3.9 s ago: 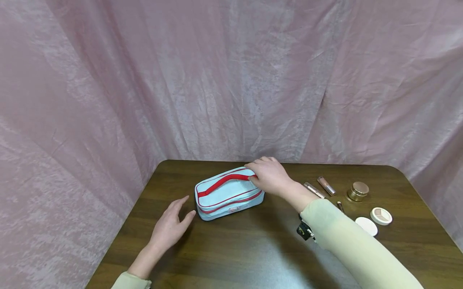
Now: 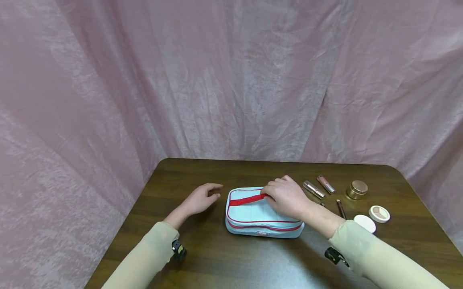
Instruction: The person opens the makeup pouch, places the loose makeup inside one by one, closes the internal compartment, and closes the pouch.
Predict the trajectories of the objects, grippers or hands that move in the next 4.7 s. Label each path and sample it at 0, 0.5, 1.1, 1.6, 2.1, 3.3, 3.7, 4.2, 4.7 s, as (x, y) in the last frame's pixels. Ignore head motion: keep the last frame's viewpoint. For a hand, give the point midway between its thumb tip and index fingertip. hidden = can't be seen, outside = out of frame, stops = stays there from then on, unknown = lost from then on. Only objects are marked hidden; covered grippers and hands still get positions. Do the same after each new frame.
left hand: (219, 190) (228, 190) (229, 194) (228, 192) (230, 189) (227, 189) (224, 191) (219, 196) (217, 202)

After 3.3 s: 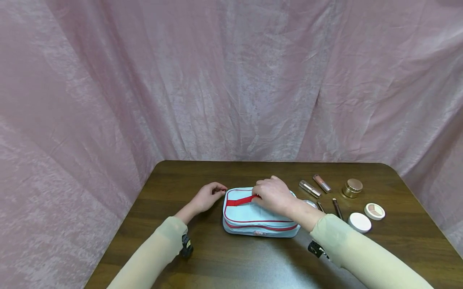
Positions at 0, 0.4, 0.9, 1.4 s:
left hand: (224, 190) (221, 193) (216, 197) (214, 203)

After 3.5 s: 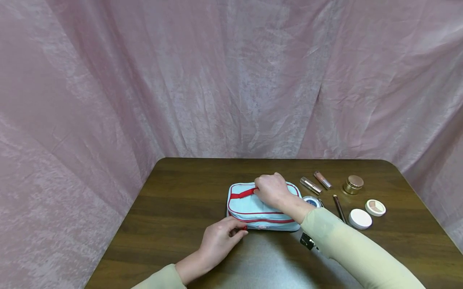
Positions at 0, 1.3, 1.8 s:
left hand: (245, 229) (255, 227) (237, 192)

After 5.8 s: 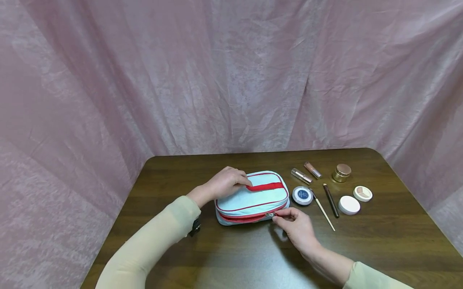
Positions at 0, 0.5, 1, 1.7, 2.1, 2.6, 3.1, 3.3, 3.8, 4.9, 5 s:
left hand: (247, 187) (243, 188) (243, 189) (243, 185) (244, 183) (244, 180) (258, 208) (256, 205) (252, 202) (256, 212) (257, 212)
right hand: (271, 214) (286, 208) (290, 196) (289, 189) (290, 190) (290, 191) (289, 191) (289, 192) (289, 193) (279, 177) (276, 177)

